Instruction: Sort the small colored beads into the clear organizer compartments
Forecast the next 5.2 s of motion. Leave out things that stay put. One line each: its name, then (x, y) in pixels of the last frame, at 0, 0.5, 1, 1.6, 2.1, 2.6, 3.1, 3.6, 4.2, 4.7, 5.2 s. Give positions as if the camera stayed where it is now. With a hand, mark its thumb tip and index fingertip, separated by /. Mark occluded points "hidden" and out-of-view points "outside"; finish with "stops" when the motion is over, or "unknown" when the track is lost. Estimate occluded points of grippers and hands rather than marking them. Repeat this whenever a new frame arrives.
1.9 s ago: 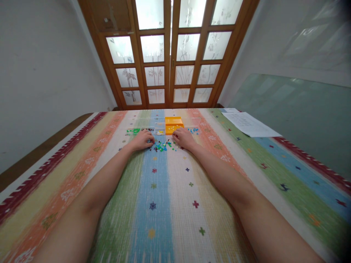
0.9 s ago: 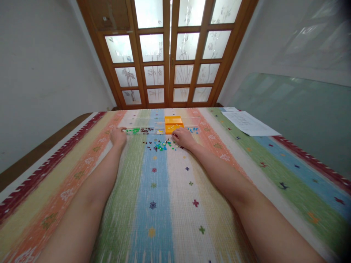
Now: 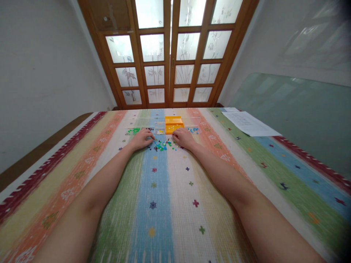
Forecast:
small green bead: hidden (156, 145) (156, 143) (137, 127) (131, 127) hidden hidden hidden hidden hidden hidden
small green bead: hidden hidden hidden hidden hidden hidden (160, 146) (149, 134) (132, 129) (131, 129) hidden
left hand: (153, 140)/(154, 141) (157, 147)/(158, 148) (156, 145)/(157, 145) (138, 130)/(139, 129) (133, 129)/(132, 126) (157, 147)/(156, 148) (159, 147)/(158, 148) (149, 135)/(150, 136) (132, 129)/(133, 130) (131, 130)/(131, 130) (144, 132)/(145, 132)
right hand: (173, 136)/(174, 138) (173, 136)/(173, 138) (173, 136)/(174, 138) (173, 136)/(174, 138) (173, 136)/(173, 138) (173, 137)/(173, 138) (172, 136)/(172, 138) (162, 148)/(160, 150) (161, 149)/(160, 150) (162, 146)/(161, 147) (180, 127)/(179, 127)

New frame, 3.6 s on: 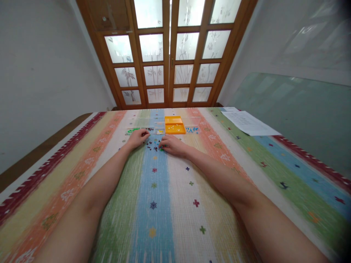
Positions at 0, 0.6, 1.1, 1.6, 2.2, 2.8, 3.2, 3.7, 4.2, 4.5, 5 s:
small green bead: (149, 134) (132, 129) (130, 129) hidden hidden hidden hidden hidden hidden hidden hidden
small white bead: hidden hidden hidden hidden hidden (162, 141) (162, 141) (177, 128) hidden hidden hidden
small green bead: hidden hidden hidden hidden hidden hidden hidden hidden (161, 145) (159, 138) (139, 127)
left hand: (149, 135)/(149, 136) (132, 129)/(132, 130) (131, 130)/(131, 130) (144, 132)/(145, 132) (158, 142)/(159, 143) (157, 141)/(158, 141) (158, 141)/(160, 141) (160, 143)/(161, 143) (161, 144)/(162, 145) (159, 140)/(160, 141) (140, 127)/(139, 127)
right hand: (162, 148)/(159, 149) (161, 149)/(160, 150) (162, 146)/(161, 147) (180, 127)/(179, 127) (165, 141)/(164, 141) (162, 143)/(162, 144) (163, 141)/(163, 142) (178, 128)/(177, 129) (175, 131)/(173, 131) (173, 132)/(172, 133) (172, 133)/(170, 134)

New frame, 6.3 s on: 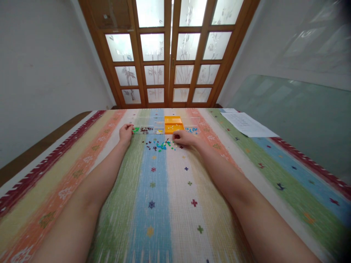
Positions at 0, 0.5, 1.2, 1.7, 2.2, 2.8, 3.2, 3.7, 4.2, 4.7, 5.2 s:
small blue bead: hidden hidden hidden hidden (168, 141) (192, 123) (191, 126) hidden hidden hidden hidden
left hand: (134, 127)/(134, 126) (144, 133)/(146, 132) (152, 138)/(154, 138) (154, 142)/(155, 142) (155, 141)/(156, 143) (163, 145)/(168, 144) (162, 144)/(166, 144) (159, 143)/(160, 144) (158, 142)/(160, 143) (159, 141)/(160, 141) (153, 140)/(156, 140)
right hand: (176, 141)/(175, 141) (167, 133)/(166, 132) (170, 130)/(168, 129) (170, 136)/(168, 137) (171, 143)/(169, 143) (194, 124)/(191, 123) (193, 126)/(190, 126) (179, 131)/(176, 132) (178, 132)/(175, 133) (177, 133)/(174, 134) (172, 136)/(170, 137)

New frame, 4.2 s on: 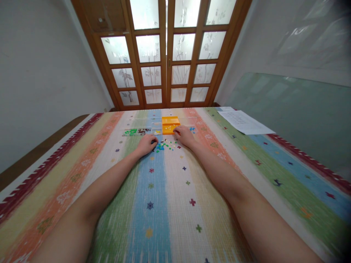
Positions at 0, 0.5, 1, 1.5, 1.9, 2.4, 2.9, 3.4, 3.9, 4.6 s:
small dark brown bead: hidden hidden hidden (155, 141) (145, 131) (140, 131) hidden hidden hidden hidden
small dark brown bead: hidden hidden hidden hidden hidden hidden hidden (148, 141) (148, 141) (144, 131)
left hand: (156, 143)/(158, 144) (157, 142)/(158, 142) (151, 141)/(154, 140) (155, 141)/(155, 142) (145, 132)/(145, 133) (140, 132)/(142, 130) (142, 136)/(146, 134) (146, 142)/(148, 143) (148, 143)/(148, 143) (144, 134)/(145, 133)
right hand: (176, 132)/(173, 133) (174, 133)/(172, 134) (170, 136)/(168, 137) stops

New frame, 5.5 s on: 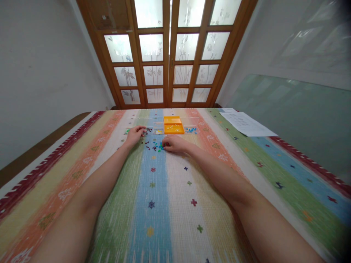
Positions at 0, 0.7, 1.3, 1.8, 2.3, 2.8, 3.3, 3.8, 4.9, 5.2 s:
small blue bead: (163, 147) (185, 125) hidden hidden hidden hidden hidden hidden hidden hidden
small green bead: hidden hidden hidden hidden hidden hidden hidden (168, 148) (133, 127) hidden
left hand: (144, 131)/(146, 128) (149, 135)/(152, 134) (150, 136)/(153, 136) (150, 137)/(153, 136) (151, 138)/(153, 137) (152, 138)/(154, 138) (167, 148)/(171, 146) (168, 148)/(169, 148) (134, 127)/(133, 126) (133, 129)/(132, 124)
right hand: (165, 148)/(164, 148) (186, 127)/(185, 126) (178, 141)/(178, 141) (177, 136)/(177, 136) (179, 125)/(180, 123) (179, 141)/(179, 142) (176, 140)/(178, 142) (176, 140)/(177, 141) (176, 140)/(177, 141) (174, 136)/(173, 137)

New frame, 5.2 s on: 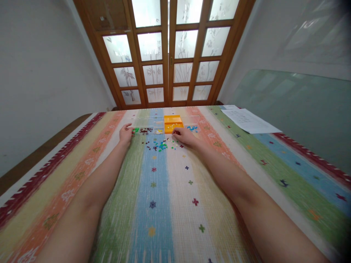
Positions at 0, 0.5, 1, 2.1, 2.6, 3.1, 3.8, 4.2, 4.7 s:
small white bead: hidden hidden (168, 140) (177, 125) hidden hidden hidden hidden hidden
left hand: (134, 129)/(133, 125) (149, 134)/(151, 133) (162, 144)/(166, 142) (168, 145)/(170, 141) (168, 145)/(171, 141) (166, 144)/(169, 140) (161, 138)/(165, 137) (145, 129)/(149, 130) (154, 135)/(157, 133)
right hand: (174, 135)/(173, 136) (170, 139)/(170, 139) (169, 140)/(169, 140) (178, 126)/(176, 125) (173, 134)/(170, 135) (172, 137)/(170, 139) (172, 139)/(168, 140) (171, 139)/(169, 141) (171, 135)/(167, 135)

